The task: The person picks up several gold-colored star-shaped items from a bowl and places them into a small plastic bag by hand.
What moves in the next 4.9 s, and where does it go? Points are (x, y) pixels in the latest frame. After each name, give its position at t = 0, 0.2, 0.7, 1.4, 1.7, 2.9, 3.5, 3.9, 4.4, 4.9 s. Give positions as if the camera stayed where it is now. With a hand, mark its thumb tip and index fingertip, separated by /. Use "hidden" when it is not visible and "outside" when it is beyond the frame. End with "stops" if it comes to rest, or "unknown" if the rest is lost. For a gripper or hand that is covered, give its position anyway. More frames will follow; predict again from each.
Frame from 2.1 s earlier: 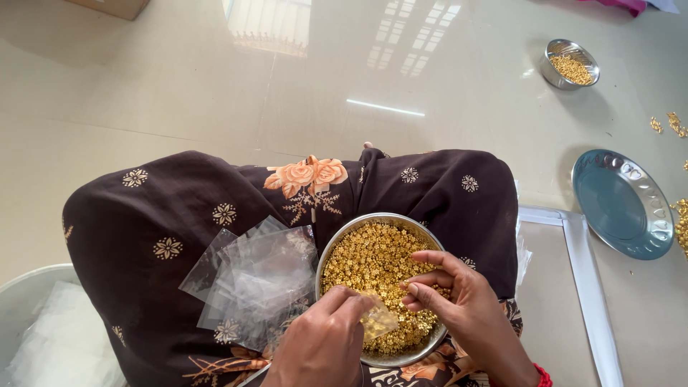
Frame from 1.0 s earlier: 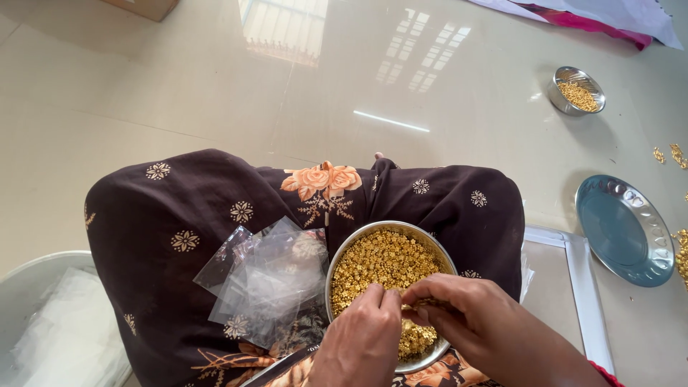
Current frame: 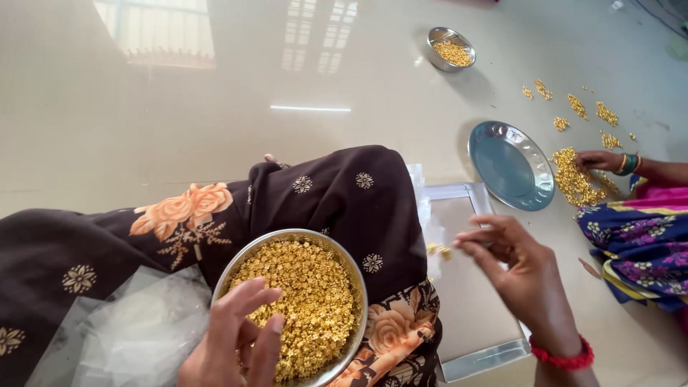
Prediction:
small clear plastic bag: (439, 245) (455, 269) (439, 267) hidden hidden hidden hidden hidden hidden hidden
small clear plastic bag: hidden hidden hidden hidden (125, 335) (234, 334) (253, 350) (270, 362) (255, 353) (259, 350)
bunch of gold star-shaped items: (439, 250) (460, 275) hidden hidden hidden hidden hidden hidden hidden hidden
left hand: (276, 315)/(256, 280) (252, 319)/(235, 288) (245, 322)/(235, 292) (152, 352)/(113, 314) (119, 344)/(95, 316) (239, 338)/(220, 309) (247, 341)/(242, 312) (257, 346)/(253, 323) (234, 343)/(232, 321) (233, 350)/(237, 317)
right hand: (467, 251)/(470, 226) (469, 268)/(463, 255) (439, 269)/(441, 264) (344, 281)/(337, 265) (316, 306)/(305, 294) (252, 356)/(246, 320) (262, 347)/(268, 331) (276, 336)/(273, 318) (298, 304)/(293, 282) (299, 313)/(295, 305)

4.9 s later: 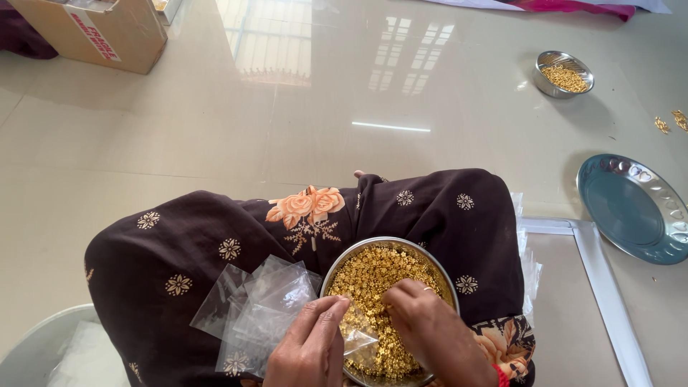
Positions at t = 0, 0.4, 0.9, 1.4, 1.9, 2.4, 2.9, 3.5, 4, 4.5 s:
small clear plastic bag: (358, 334) (367, 338) (372, 337) (375, 341) (377, 340) (376, 342) (350, 336) (346, 334) (375, 349) (368, 331)
bunch of gold star-shaped items: hidden (409, 293) (398, 305) (404, 308) (409, 308) (550, 258) outside (680, 294) (435, 281) (397, 306)
left hand: (335, 328)/(342, 300) (346, 327)/(351, 302) (354, 328)/(359, 302) (354, 333)/(360, 302) (356, 332)/(362, 300) (355, 328)/(363, 307) (327, 335)/(336, 322) (341, 333)/(350, 321) (345, 333)/(354, 308) (347, 316)/(350, 289)
right hand: (390, 311)/(385, 303) (414, 289)/(400, 283) (409, 301)/(390, 290) (420, 293)/(389, 289) (420, 291)/(392, 287) (560, 252)/(540, 244) outside outside/(683, 279) (451, 277)/(434, 266) (410, 304)/(389, 286)

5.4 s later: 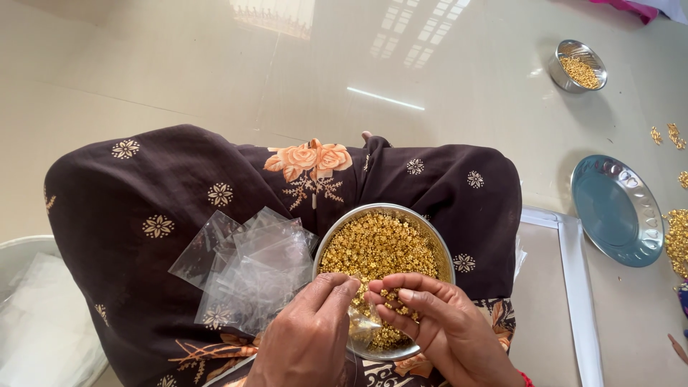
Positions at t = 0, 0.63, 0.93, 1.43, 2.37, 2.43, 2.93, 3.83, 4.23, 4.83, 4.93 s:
small clear plastic bag: (363, 321) (368, 325) (374, 327) (393, 333) (400, 333) (401, 333) (398, 327) (401, 306) (502, 283) (511, 304) (509, 300)
bunch of gold star-shaped items: (397, 302) (405, 302) (412, 301) (408, 314) (409, 310) (408, 310) hidden hidden (490, 279) hidden hidden
left hand: (340, 306)/(350, 275) (347, 312)/(356, 279) (352, 310)/(360, 276) (375, 311)/(377, 284) (383, 316)/(385, 287) (381, 316)/(384, 285) (379, 309)/(382, 277) (382, 278)/(391, 267) (361, 273)/(380, 263) (350, 276)/(367, 262) (342, 269)/(358, 256)
right hand: (410, 287)/(387, 281) (421, 296)/(397, 283) (435, 306)/(414, 281) (421, 314)/(402, 272) (417, 308)/(392, 281) (415, 310)/(391, 282) (423, 316)/(403, 274) (387, 327)/(384, 283) (522, 284)/(511, 280) (509, 311)/(511, 307) (507, 305)/(520, 297)

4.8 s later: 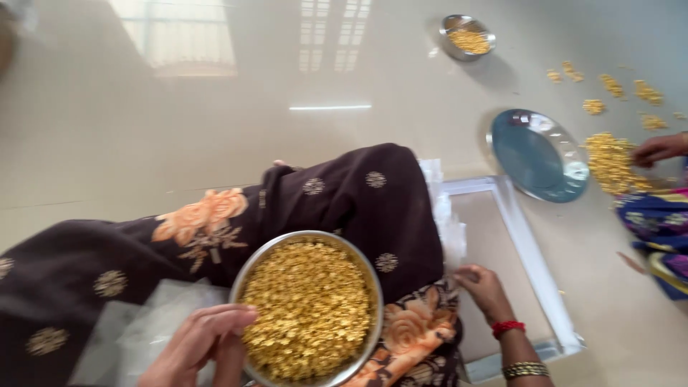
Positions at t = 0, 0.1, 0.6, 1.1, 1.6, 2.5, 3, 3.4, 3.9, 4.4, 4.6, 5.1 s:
small clear plastic bag: hidden hidden (150, 346) (118, 365) (152, 377) (192, 380) (222, 353) (224, 337) (231, 346) (231, 351) (243, 357) (247, 351)
left hand: (230, 335)/(240, 315) (210, 334)/(221, 315) (175, 383)/(113, 340) (103, 386)/(83, 355) (127, 380)/(119, 347) (204, 372)/(171, 344) (208, 375)/(192, 354) (229, 356)/(219, 337) (223, 359)/(215, 334) (216, 366)/(218, 337) (224, 369)/(229, 340) (228, 368)/(233, 331)
right hand: (452, 281)/(454, 275) (451, 274)/(461, 262) (409, 245)/(409, 226) (290, 329)/(278, 309) (190, 382)/(182, 334) outside/(201, 350) (248, 350)/(243, 331) (241, 383)/(231, 340) (254, 380)/(237, 349) outside/(230, 355) (254, 385)/(242, 353) (301, 336)/(293, 294)

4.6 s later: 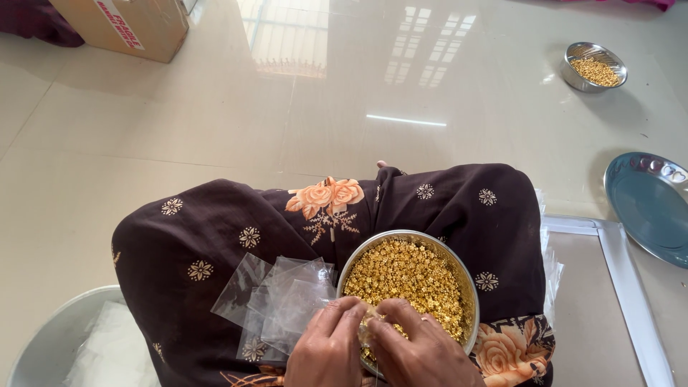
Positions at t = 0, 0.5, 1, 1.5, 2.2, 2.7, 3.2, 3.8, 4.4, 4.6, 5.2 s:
small clear plastic bag: (368, 320) (374, 316) (378, 315) (387, 319) stops
left hand: (352, 326)/(358, 303) (357, 325)/(366, 295) (362, 324)/(372, 294) (369, 324)/(378, 295) (370, 326)/(379, 296) (370, 323)/(378, 296) stops
right hand: (375, 347)/(367, 317) (414, 320)/(410, 281) (426, 298)/(413, 290) (437, 292)/(412, 288) (427, 301)/(413, 290) (433, 293)/(419, 276) (442, 287)/(426, 277) (401, 308)/(403, 297) (406, 302)/(411, 301) (416, 291)/(413, 297) (404, 302)/(404, 292)

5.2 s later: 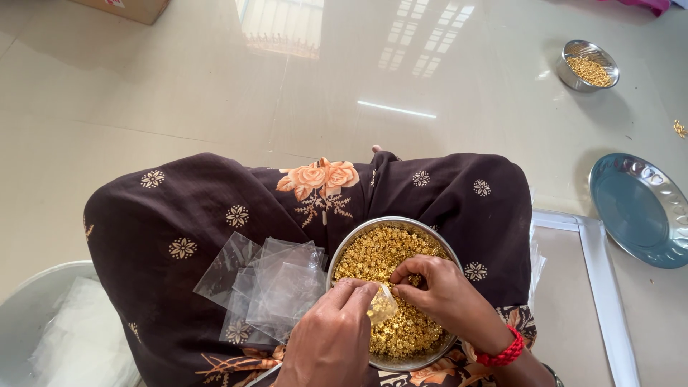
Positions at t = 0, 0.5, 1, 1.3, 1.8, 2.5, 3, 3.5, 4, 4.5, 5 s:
small clear plastic bag: (382, 306) (388, 308) (402, 307) (403, 309) (412, 301) (570, 309) (540, 308) (525, 302) hidden hidden hidden
small clear plastic bag: (222, 268) (222, 268) (222, 268) (222, 268) (222, 268) (222, 268) (222, 268) (222, 268) (222, 268) (231, 267) (295, 275)
bunch of gold star-shaped items: hidden (427, 289) hidden hidden hidden (567, 315) (529, 319) hidden hidden hidden hidden
left hand: (364, 309)/(370, 282) (370, 309)/(379, 283) (386, 313)/(394, 287) (387, 311)/(393, 281) (390, 305)/(399, 282) (411, 297)/(405, 269) (406, 298)/(404, 275) (397, 291)/(395, 266) (212, 268)/(200, 257) (202, 270)/(202, 271) (257, 277)/(257, 279)
right hand: (398, 291)/(398, 281) (431, 277)/(418, 275) (413, 325)/(409, 308) (407, 322)/(405, 297) (418, 334)/(417, 309) (587, 303)/(583, 288) (539, 316)/(549, 298) (529, 318)/(534, 309) (521, 266)/(526, 251) (419, 297)/(414, 280) (398, 303)/(398, 268)

